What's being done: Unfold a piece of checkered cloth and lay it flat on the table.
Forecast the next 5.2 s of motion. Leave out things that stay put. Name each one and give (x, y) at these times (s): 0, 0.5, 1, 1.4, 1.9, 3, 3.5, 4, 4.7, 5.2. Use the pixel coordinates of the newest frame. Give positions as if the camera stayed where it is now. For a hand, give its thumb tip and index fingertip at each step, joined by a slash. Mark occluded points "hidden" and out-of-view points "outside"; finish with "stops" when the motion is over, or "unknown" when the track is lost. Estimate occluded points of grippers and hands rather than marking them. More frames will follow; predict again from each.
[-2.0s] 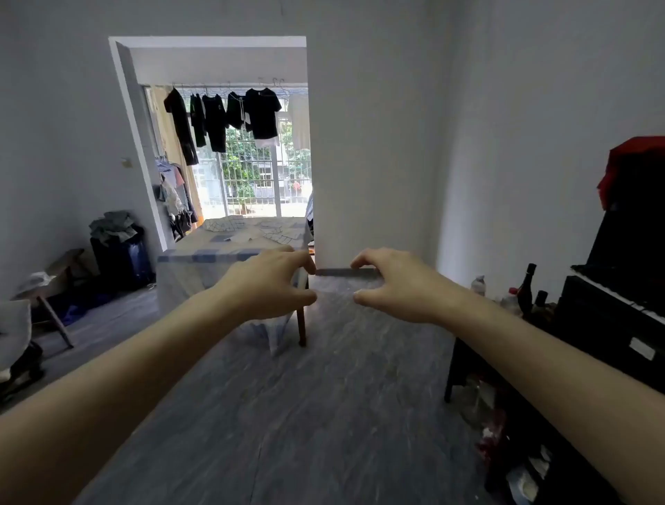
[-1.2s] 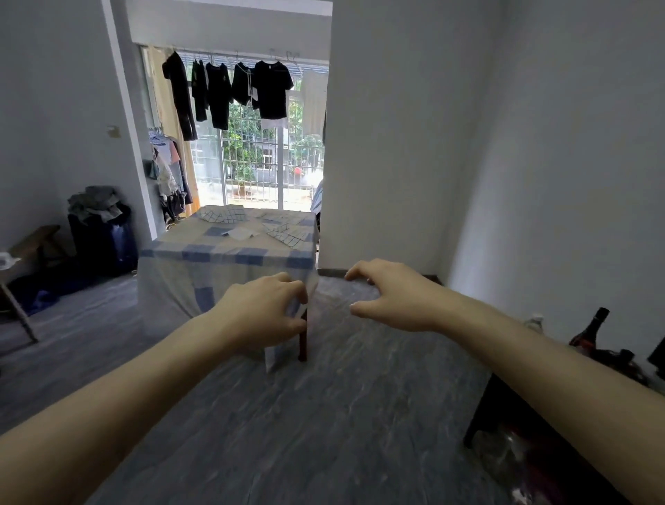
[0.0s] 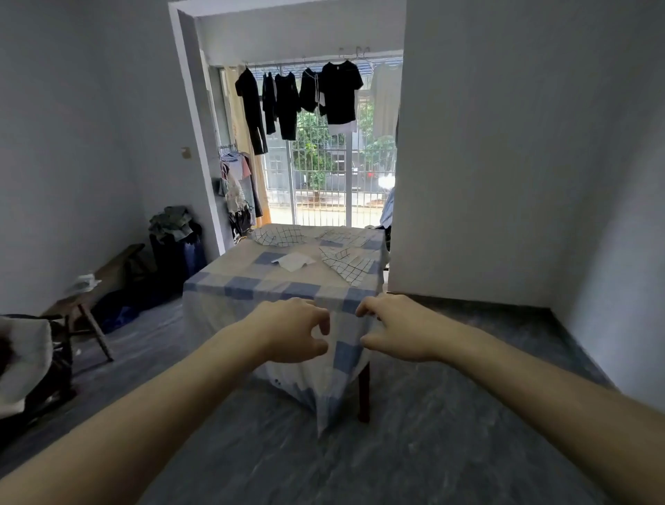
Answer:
white checkered cloth with black grid lines: (348, 264) (348, 264) (348, 264) (348, 264) (348, 264) (348, 264) (346, 262) (342, 256) (344, 275) (333, 288)
left hand: (332, 343)/(332, 331) (312, 290)/(315, 283) (291, 263)/(294, 260) (285, 260)/(288, 259) (281, 239)/(282, 239) (309, 290)/(313, 288) (313, 282)/(318, 278) (315, 278)/(317, 276) (322, 273)/(331, 266) (320, 269)/(329, 264)
right hand: (358, 337)/(353, 310) (331, 283)/(328, 268) (319, 269)/(319, 262) (311, 259)/(312, 254) (311, 241)/(312, 239) (340, 279)/(347, 278) (342, 274)/(348, 276) (340, 267)/(341, 268) (343, 274)/(346, 276) (347, 281)/(358, 265)

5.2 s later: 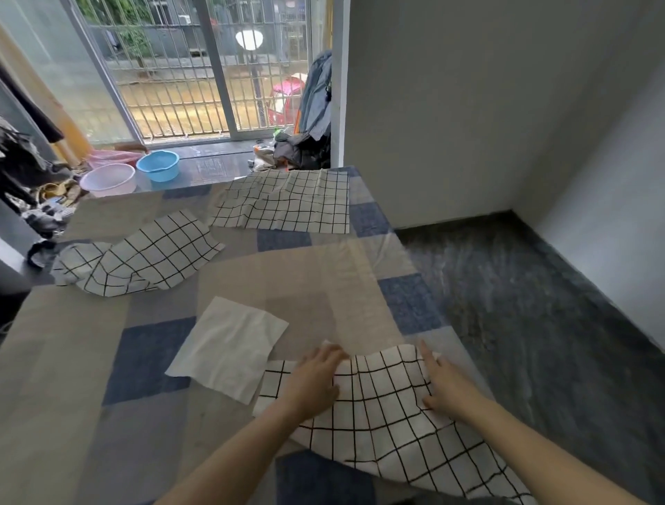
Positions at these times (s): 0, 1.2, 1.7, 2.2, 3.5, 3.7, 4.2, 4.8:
white checkered cloth with black grid lines: (382, 414) (358, 265) (359, 183) (354, 313) (364, 355) stops
left hand: (340, 386)/(350, 355) (252, 190)/(256, 191) (224, 213)/(243, 204) (268, 360)/(282, 363) (256, 433)/(282, 409) (200, 445)/(221, 406) (370, 375)/(374, 345) (375, 392)/(370, 354)
right hand: (422, 397)/(423, 336) (470, 195)/(478, 204) (478, 224)/(475, 222) (464, 345)/(448, 346) (414, 391)/(408, 364) (415, 400)/(413, 362) (428, 412)/(425, 373) (384, 350)/(383, 320)

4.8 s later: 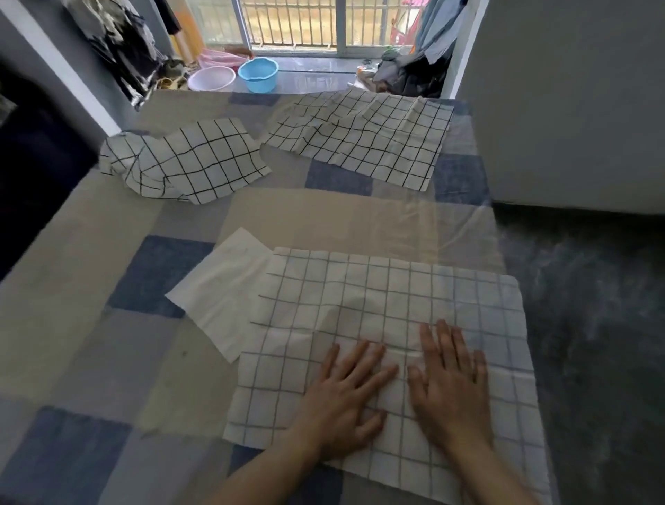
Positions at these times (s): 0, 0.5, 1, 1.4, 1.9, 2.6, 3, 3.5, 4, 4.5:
left hand: (382, 414)/(394, 363) (270, 393)/(275, 353) (416, 416)/(412, 369) (207, 397)/(188, 360) (426, 363)/(430, 326) (313, 260)/(300, 236) (400, 326)/(407, 293) (358, 304)/(363, 273) (354, 302)/(363, 271) (353, 301)/(362, 269)
right hand: (414, 365)/(428, 325) (415, 366)/(429, 326) (415, 369)/(428, 334) (413, 367)/(429, 329) (409, 371)/(432, 327) (411, 367)/(427, 327) (410, 368)/(426, 329) (488, 368)/(499, 331) (364, 302)/(372, 273) (466, 276)/(486, 248)

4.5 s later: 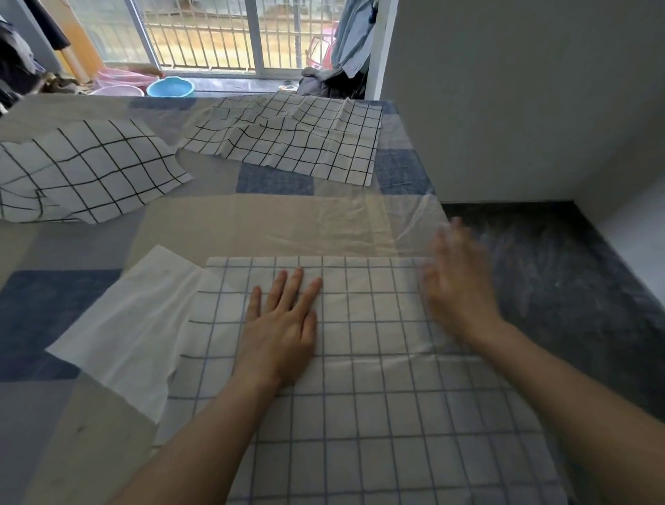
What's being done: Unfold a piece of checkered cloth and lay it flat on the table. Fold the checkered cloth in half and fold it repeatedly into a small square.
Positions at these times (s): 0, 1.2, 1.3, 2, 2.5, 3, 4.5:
left hand: (311, 310)/(316, 272) (309, 309)/(316, 275) (310, 310)/(317, 276) (341, 407)/(339, 358) (161, 481)/(137, 421) outside/(210, 499) (210, 450)/(205, 451)
right hand: (430, 261)/(443, 229) (426, 398)/(429, 349) (440, 403)/(442, 353) (440, 402)/(441, 351) (516, 483)/(510, 422) outside/(403, 464) (378, 498)/(382, 445)

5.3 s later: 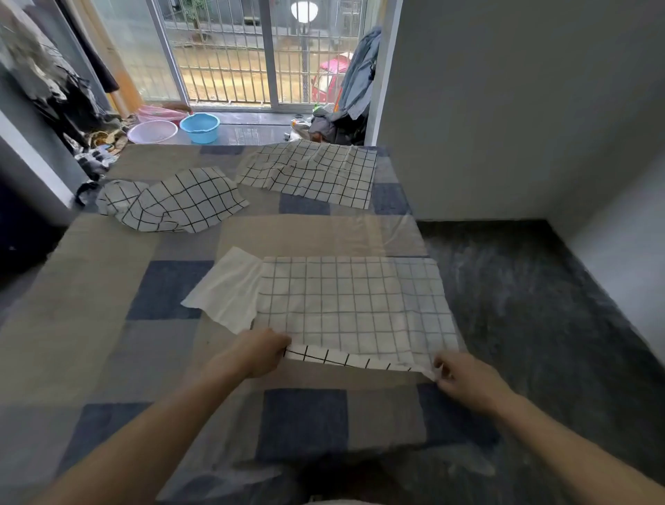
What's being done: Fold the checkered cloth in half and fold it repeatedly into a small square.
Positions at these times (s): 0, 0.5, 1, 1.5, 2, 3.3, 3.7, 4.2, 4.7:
white checkered cloth with black grid lines: (353, 315) (363, 318) (364, 291) (360, 284) stops
left hand: (280, 347)/(281, 351) (267, 345)/(268, 348) (266, 278)/(266, 281) (343, 296)/(344, 286) (339, 295)/(338, 275) (326, 286)/(324, 263) (384, 302)/(383, 280) (340, 307)/(343, 281) (333, 307)/(338, 281)
right hand: (437, 378)/(439, 374) (483, 378)/(486, 380) (447, 285)/(451, 281) (429, 262)/(435, 251) (391, 287)/(395, 267) (389, 287)/(394, 263) (388, 284)/(394, 262) (418, 281)/(421, 264) (327, 299)/(330, 277)

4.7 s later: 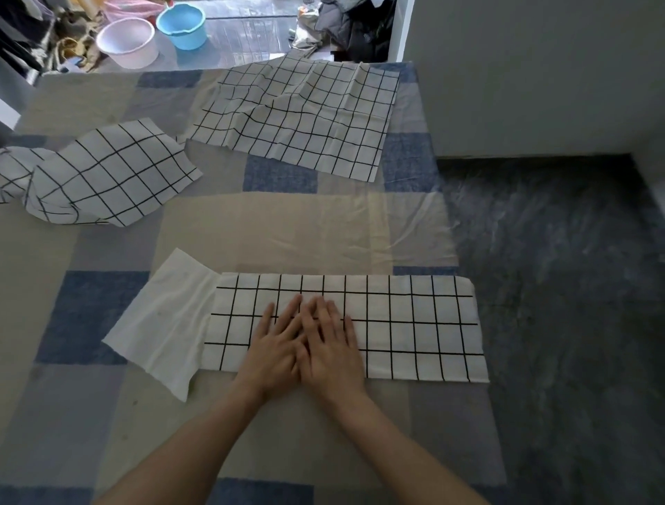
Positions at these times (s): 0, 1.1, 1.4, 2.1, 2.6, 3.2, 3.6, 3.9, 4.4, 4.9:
white checkered cloth with black grid lines: (345, 325) (345, 325) (345, 325) (345, 325) (345, 325) (345, 325) (347, 330) (345, 334) (327, 333) (350, 241)
left hand: (309, 349)/(319, 308) (324, 359)/(325, 312) (313, 334)/(314, 299) (336, 333)/(338, 302) (264, 333)/(261, 296) (269, 332)/(263, 291) (344, 377)/(360, 347) (335, 375)/(353, 341) (320, 267)/(333, 203) (329, 127)/(310, 136)
right hand: (298, 343)/(306, 305) (335, 323)/(338, 289) (361, 323)/(366, 284) (361, 322)/(366, 285) (374, 323)/(379, 284) (457, 323)/(477, 299) (472, 326)/(475, 337) (460, 324)/(467, 322) (444, 272)/(450, 275) outside

